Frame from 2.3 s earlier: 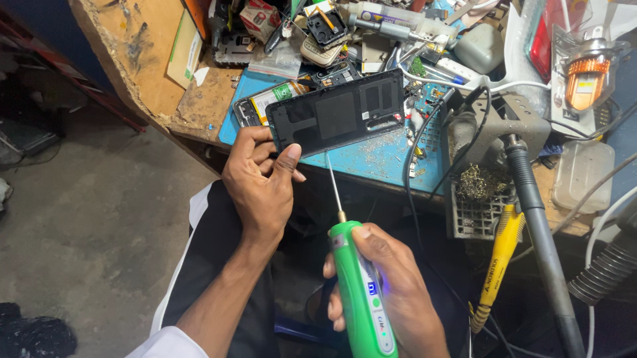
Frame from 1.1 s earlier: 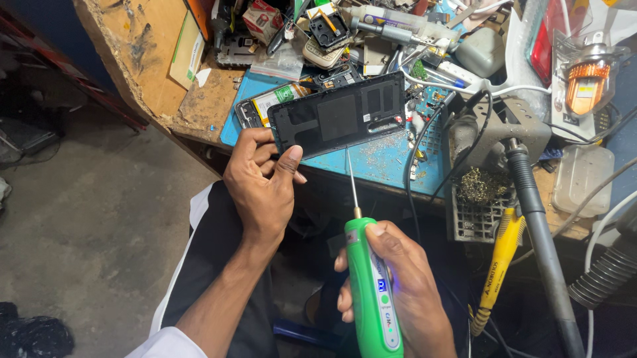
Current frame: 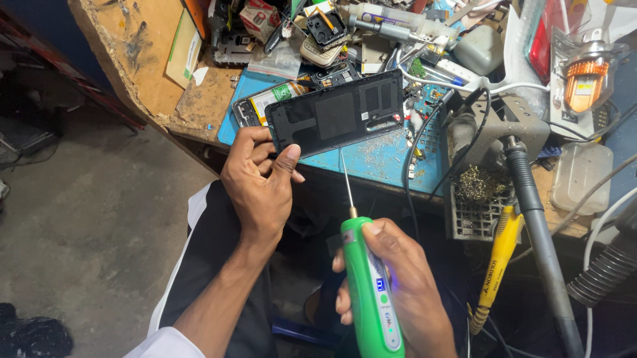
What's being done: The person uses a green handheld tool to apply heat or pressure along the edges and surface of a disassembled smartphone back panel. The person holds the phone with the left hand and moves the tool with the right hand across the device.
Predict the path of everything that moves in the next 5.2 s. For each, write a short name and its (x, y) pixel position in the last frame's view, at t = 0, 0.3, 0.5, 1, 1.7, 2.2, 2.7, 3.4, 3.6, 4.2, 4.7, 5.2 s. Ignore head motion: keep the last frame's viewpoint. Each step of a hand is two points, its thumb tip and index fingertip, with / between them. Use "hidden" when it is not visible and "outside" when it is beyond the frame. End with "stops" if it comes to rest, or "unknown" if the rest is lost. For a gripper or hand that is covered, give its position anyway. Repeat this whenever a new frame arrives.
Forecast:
green handheld rotary tool: (370, 283) (372, 282) (370, 280) (375, 281) (368, 229) (440, 260) (428, 230) (492, 180) (493, 187) (449, 236) (489, 215) (481, 215)
right hand: (380, 227)/(354, 240) (380, 223)/(353, 237) (380, 221)/(354, 237) (375, 227)/(362, 232) (364, 266)/(371, 188) (498, 258)/(460, 208) (406, 248)/(434, 191) (396, 176)/(505, 134) (396, 181)/(485, 145) (359, 206)/(405, 169) (397, 194)/(508, 182) (395, 189)/(488, 192)

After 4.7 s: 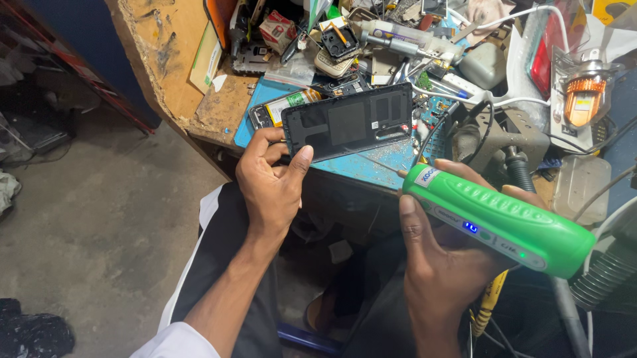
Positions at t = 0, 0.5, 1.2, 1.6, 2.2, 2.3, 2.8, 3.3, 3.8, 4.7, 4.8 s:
green handheld rotary tool: (492, 219) (484, 219) (462, 231) (471, 229) (467, 232) (464, 233) (470, 228) (468, 225) (466, 227) (461, 229) (461, 229)
right hand: (406, 198)/(510, 189) (403, 194)/(491, 198) (387, 201)/(458, 190) (390, 194)/(467, 186) (387, 194)/(459, 185) (387, 197)/(462, 186) (386, 192)/(455, 188) (384, 190)/(444, 179) (388, 194)/(460, 182) (386, 194)/(435, 181) (384, 195)/(437, 183)

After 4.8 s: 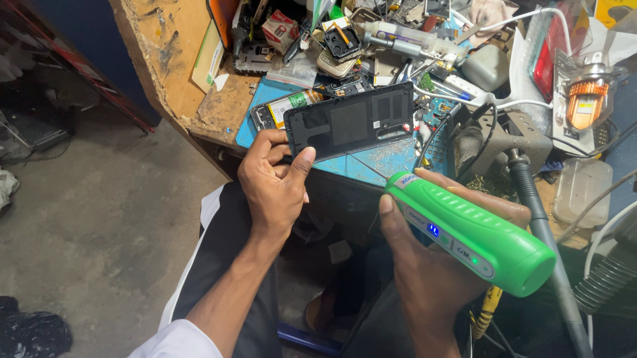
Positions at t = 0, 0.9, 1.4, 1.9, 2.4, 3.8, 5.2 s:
green handheld rotary tool: (465, 231) (451, 233) (453, 234) (451, 232) (453, 230) (455, 232) (444, 237)
right hand: (387, 195)/(441, 185) (374, 200)/(444, 188) (376, 201)/(445, 192) (374, 199)/(440, 188) (376, 196)/(445, 185) (377, 196)/(444, 186) (366, 201)/(424, 187)

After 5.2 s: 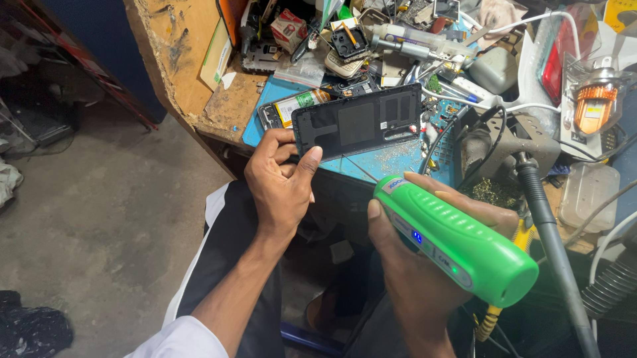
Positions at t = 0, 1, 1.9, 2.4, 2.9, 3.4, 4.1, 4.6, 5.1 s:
green handheld rotary tool: (452, 238) (453, 237) (459, 236) (456, 236) (449, 238) (455, 237) (449, 237) (470, 234) (476, 231)
right hand: (374, 201)/(432, 188) (375, 204)/(440, 191) (381, 199)/(437, 188) (377, 199)/(432, 186) (376, 204)/(416, 186) (377, 198)/(432, 176) (376, 204)/(419, 188) (391, 194)/(450, 183) (397, 191)/(450, 178)

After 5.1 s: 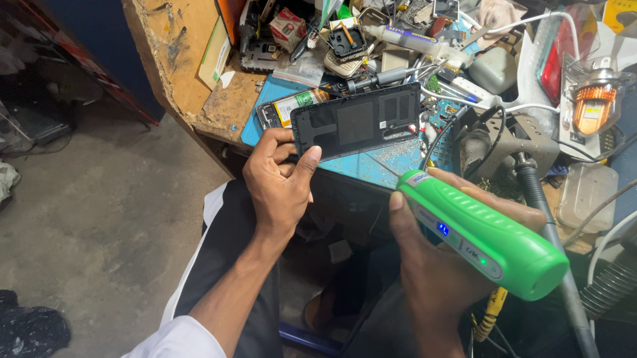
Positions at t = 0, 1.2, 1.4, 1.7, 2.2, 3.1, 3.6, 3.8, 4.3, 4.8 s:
green handheld rotary tool: (477, 232) (492, 231) (498, 230) (484, 232) (479, 232) (498, 227) (499, 226) (501, 224) (504, 226) (507, 224)
right hand: (398, 192)/(451, 179) (412, 191)/(499, 179) (418, 187)/(498, 181) (404, 192)/(486, 184) (400, 192)/(469, 180) (420, 187)/(493, 175) (424, 185)/(513, 182) (426, 179)/(501, 174) (427, 182)/(513, 175) (427, 180)/(482, 177)

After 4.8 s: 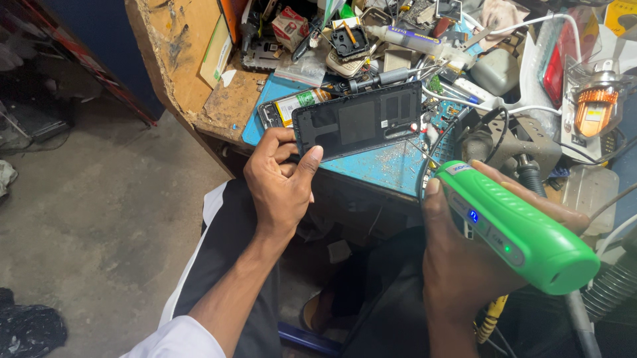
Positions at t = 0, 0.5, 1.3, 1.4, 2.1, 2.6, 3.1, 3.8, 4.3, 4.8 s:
green handheld rotary tool: (511, 224) (518, 223) (502, 227) (515, 222) (498, 228) (498, 230) (506, 242) (511, 264) (397, 217) (400, 188)
black smartphone back panel: (356, 121) (356, 122) (356, 123) (357, 122) (357, 122) (356, 123) (357, 124) (361, 138) (368, 142) (373, 141)
left hand: (321, 148)/(304, 141) (321, 149)/(304, 140) (322, 150)/(305, 141) (321, 149)/(305, 141) (322, 149)/(304, 141) (321, 150)/(304, 142) (322, 152)/(304, 140) (314, 145)/(303, 137) (318, 158)/(318, 174) (317, 163)/(315, 174)
right hand: (430, 179)/(486, 176) (435, 176)/(532, 179) (429, 182)/(494, 175) (432, 181)/(485, 175) (430, 184)/(484, 177) (424, 185)/(488, 177) (425, 191)/(509, 203) (475, 254)/(477, 225) (364, 207)/(370, 201) (360, 184)/(384, 176)

